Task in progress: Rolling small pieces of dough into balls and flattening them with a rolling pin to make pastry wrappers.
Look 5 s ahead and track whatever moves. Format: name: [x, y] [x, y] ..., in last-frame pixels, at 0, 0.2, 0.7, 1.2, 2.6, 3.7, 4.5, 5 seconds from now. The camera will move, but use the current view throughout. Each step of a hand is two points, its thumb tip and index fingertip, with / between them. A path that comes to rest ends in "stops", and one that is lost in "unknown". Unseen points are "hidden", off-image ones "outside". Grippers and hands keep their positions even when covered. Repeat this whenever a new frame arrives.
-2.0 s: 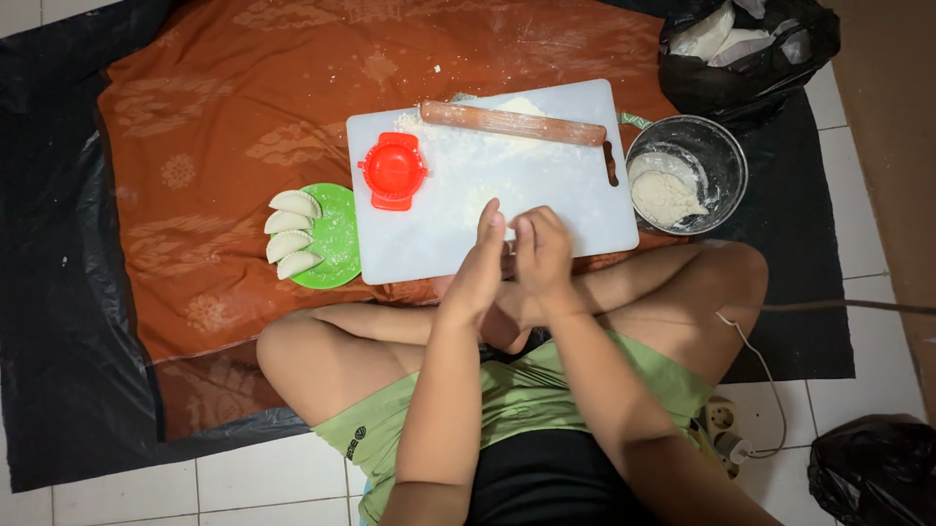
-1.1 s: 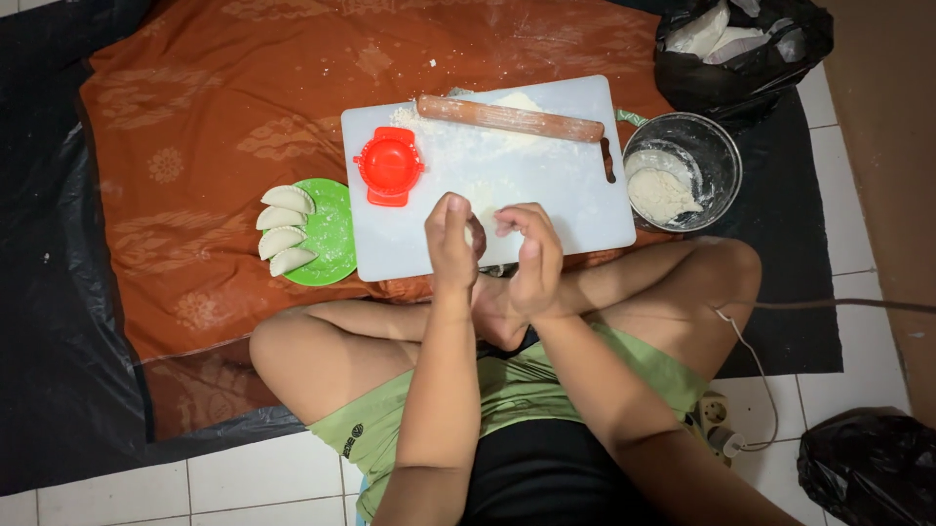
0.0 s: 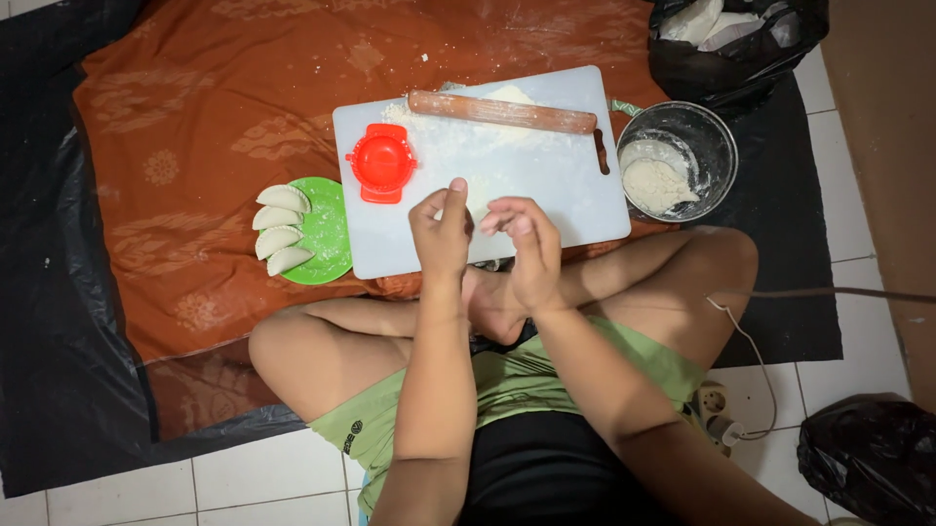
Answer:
small piece of white dough: hidden hidden [537, 238] [434, 216] [441, 234] hidden [549, 225] [450, 215]
left hand: [457, 180]/[464, 221] [447, 177]/[473, 221] [499, 187]/[492, 180] [447, 182]/[455, 210] [412, 198]/[448, 229] [463, 193]/[478, 224] [518, 203]/[511, 191] [470, 191]/[466, 210]
right hand: [523, 220]/[489, 204] [512, 239]/[479, 206] [542, 187]/[541, 225] [521, 212]/[499, 193] [533, 222]/[487, 198] [558, 227]/[505, 205] [528, 205]/[527, 238] [535, 206]/[495, 204]

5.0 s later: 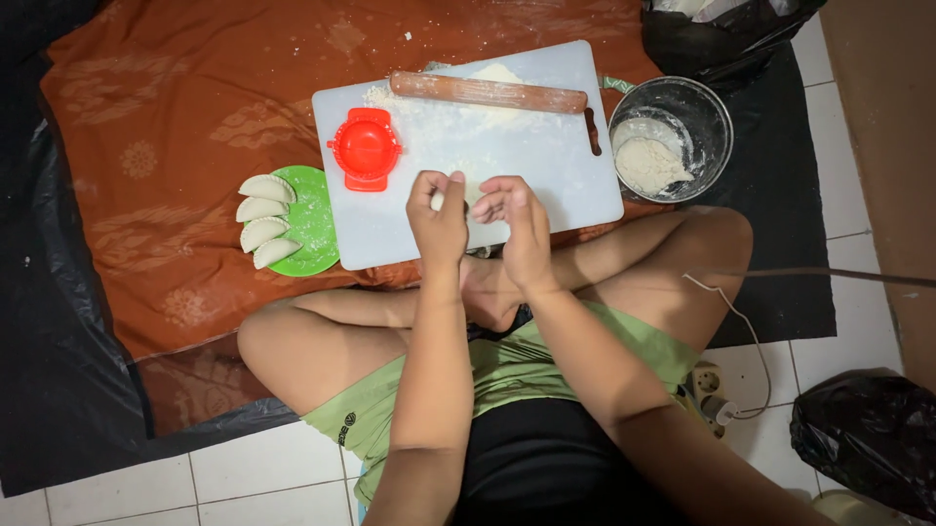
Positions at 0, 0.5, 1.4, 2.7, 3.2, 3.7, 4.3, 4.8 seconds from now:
small piece of white dough: [437, 200] [533, 205] [470, 211] [506, 214] [494, 191] [465, 218] [524, 199] [457, 218]
left hand: [458, 175]/[454, 195] [486, 180]/[497, 172] [442, 168]/[467, 189] [465, 171]/[478, 162] [480, 182]/[483, 167] [426, 173]/[464, 182] [495, 184]/[496, 163] [434, 184]/[464, 212]
right hand: [524, 190]/[483, 188] [509, 182]/[507, 200] [518, 214]/[474, 186] [523, 190]/[491, 201] [529, 175]/[497, 156] [488, 235]/[455, 194] [561, 159]/[525, 170] [498, 230]/[465, 191]

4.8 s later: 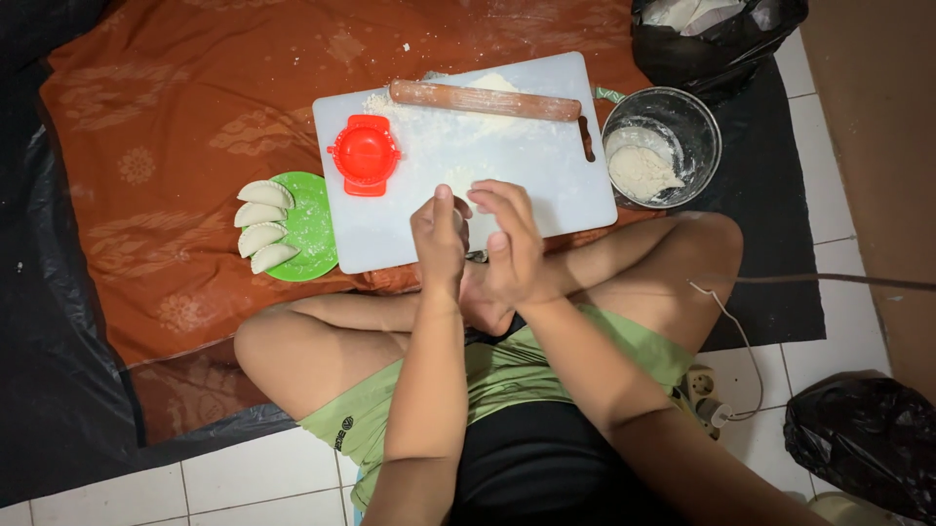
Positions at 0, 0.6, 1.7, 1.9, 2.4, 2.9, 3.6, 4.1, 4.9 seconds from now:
small piece of white dough: [458, 222] [519, 207] [507, 206] [456, 197] [469, 215] [505, 217] hidden hidden [648, 216]
left hand: [436, 188]/[465, 216] [507, 194]/[503, 172] [492, 181]/[489, 164] [469, 182]/[458, 169] [437, 168]/[457, 164] [465, 177]/[485, 169] [452, 186]/[472, 170] [468, 201]/[482, 190] [438, 249]/[457, 207]
right hand: [499, 233]/[466, 194] [535, 168]/[524, 173] [528, 174]/[511, 195] [533, 184]/[486, 155] [484, 209]/[458, 205] [509, 169]/[501, 215] [483, 186]/[459, 208] [489, 186]/[454, 202] [730, 172]/[673, 185]

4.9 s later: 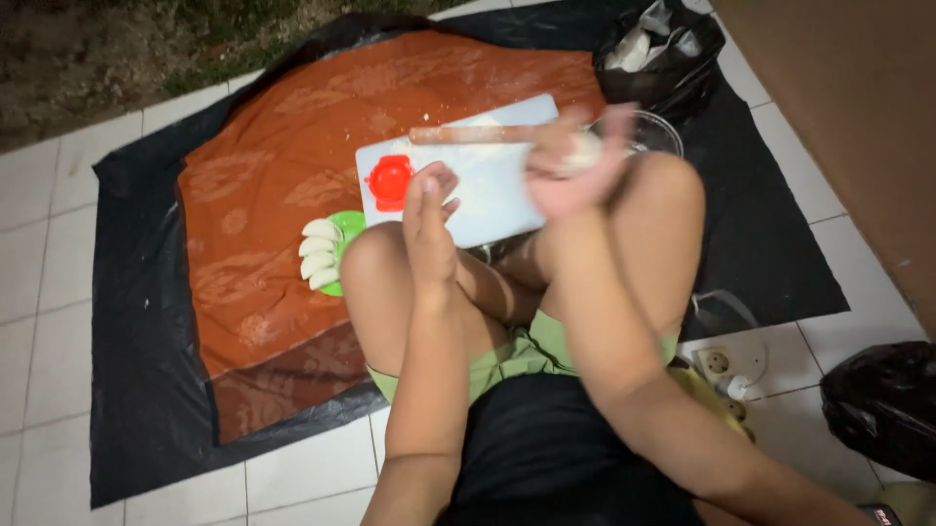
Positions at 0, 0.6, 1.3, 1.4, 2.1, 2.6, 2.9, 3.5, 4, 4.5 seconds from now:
small piece of white dough: [581, 152] [431, 127] [448, 157] [451, 162] [464, 188] [466, 182] [473, 177] [486, 169] [466, 185] [494, 155]
left hand: [427, 186]/[444, 167] [392, 168]/[406, 161] [458, 159]/[461, 160] [445, 157]/[452, 163] [424, 179]/[447, 187] [441, 165]/[450, 164] [448, 169]/[456, 165] [470, 160]/[475, 159] [441, 155]/[468, 172] [436, 154]/[453, 151]
right hand: [630, 110]/[589, 120] [412, 128]/[419, 132] [475, 143]/[463, 148] [493, 143]/[469, 149] [466, 184]/[456, 183] [456, 174]/[460, 173] [463, 163]/[474, 176] [503, 141]/[492, 141] [474, 160]/[450, 144] [463, 158]/[484, 163]

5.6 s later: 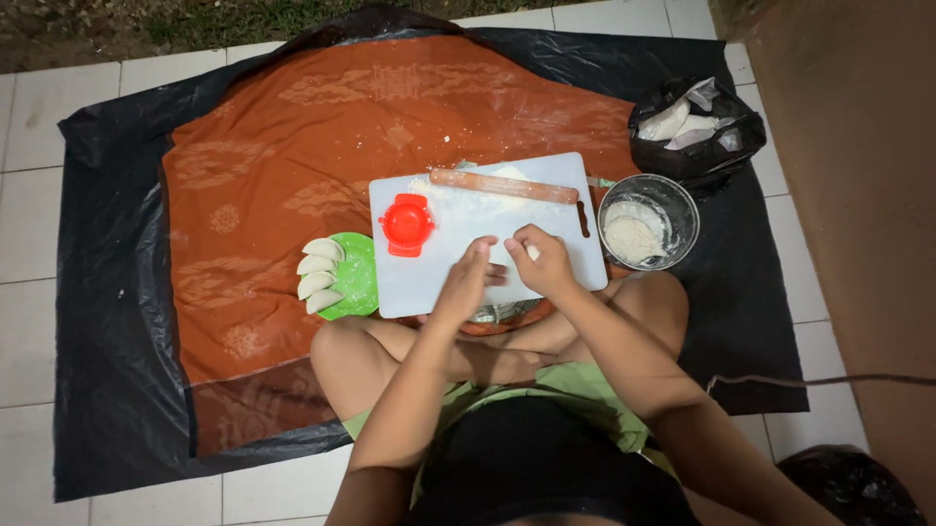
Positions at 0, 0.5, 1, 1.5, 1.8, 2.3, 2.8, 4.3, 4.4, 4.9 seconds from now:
small piece of white dough: [532, 253] [478, 253] [503, 245] [504, 238] [484, 250] [528, 253] [454, 255] [489, 278] [491, 276] [499, 264]
left hand: [481, 244]/[496, 243] [488, 239]/[491, 242] [485, 229]/[488, 225] [505, 237]/[504, 223] [487, 221]/[492, 248] [476, 241]/[496, 246] [474, 235]/[478, 260] [462, 252]/[483, 254] [476, 248]/[488, 248] [512, 255]/[504, 235]
right hand: [507, 240]/[514, 250] [529, 248]/[508, 226] [513, 246]/[494, 247] [519, 234]/[515, 231] [534, 244]/[517, 239] [502, 243]/[517, 263] [514, 253]/[494, 254] [512, 279]/[485, 263] [507, 264]/[494, 273] [546, 242]/[525, 243]

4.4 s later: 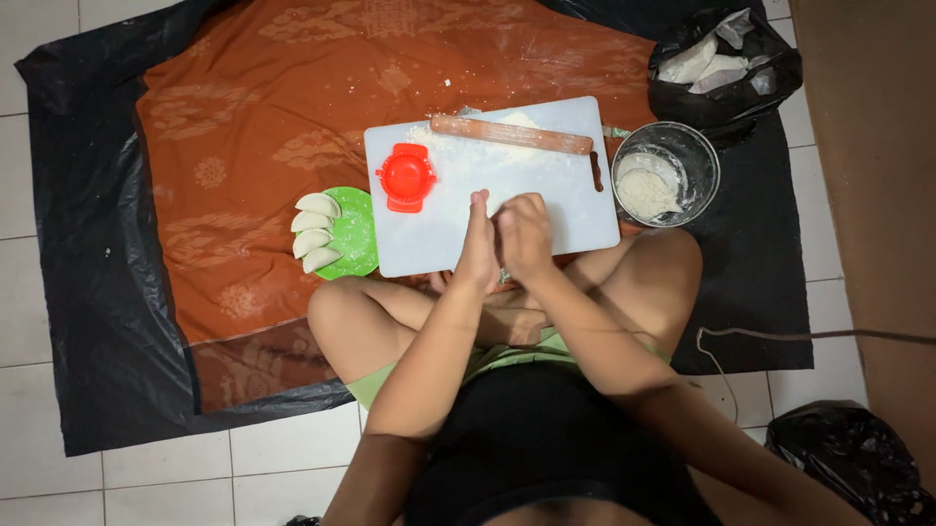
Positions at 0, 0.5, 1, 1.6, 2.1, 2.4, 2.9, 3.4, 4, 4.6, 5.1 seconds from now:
small piece of white dough: [487, 220] [498, 209] [501, 212] [477, 202] [517, 208] [541, 212] [459, 217] [549, 216] [547, 215] [545, 214] [464, 225]
left hand: [472, 191]/[484, 189] [512, 200]/[504, 177] [484, 180]/[488, 189] [489, 191]/[489, 183] [476, 187]/[482, 187] [487, 198]/[492, 192] [470, 189]/[482, 221] [495, 202]/[512, 205] [473, 183]/[481, 225] [482, 203]/[497, 193] [457, 194]/[473, 228]
right hand: [507, 211]/[492, 220] [551, 186]/[526, 185] [522, 217]/[490, 203] [541, 203]/[514, 177] [519, 214]/[493, 215] [513, 200]/[535, 215] [533, 209]/[510, 200] [520, 205]/[535, 220] [520, 220]/[501, 214] [530, 197]/[534, 199] [521, 234]/[498, 218]

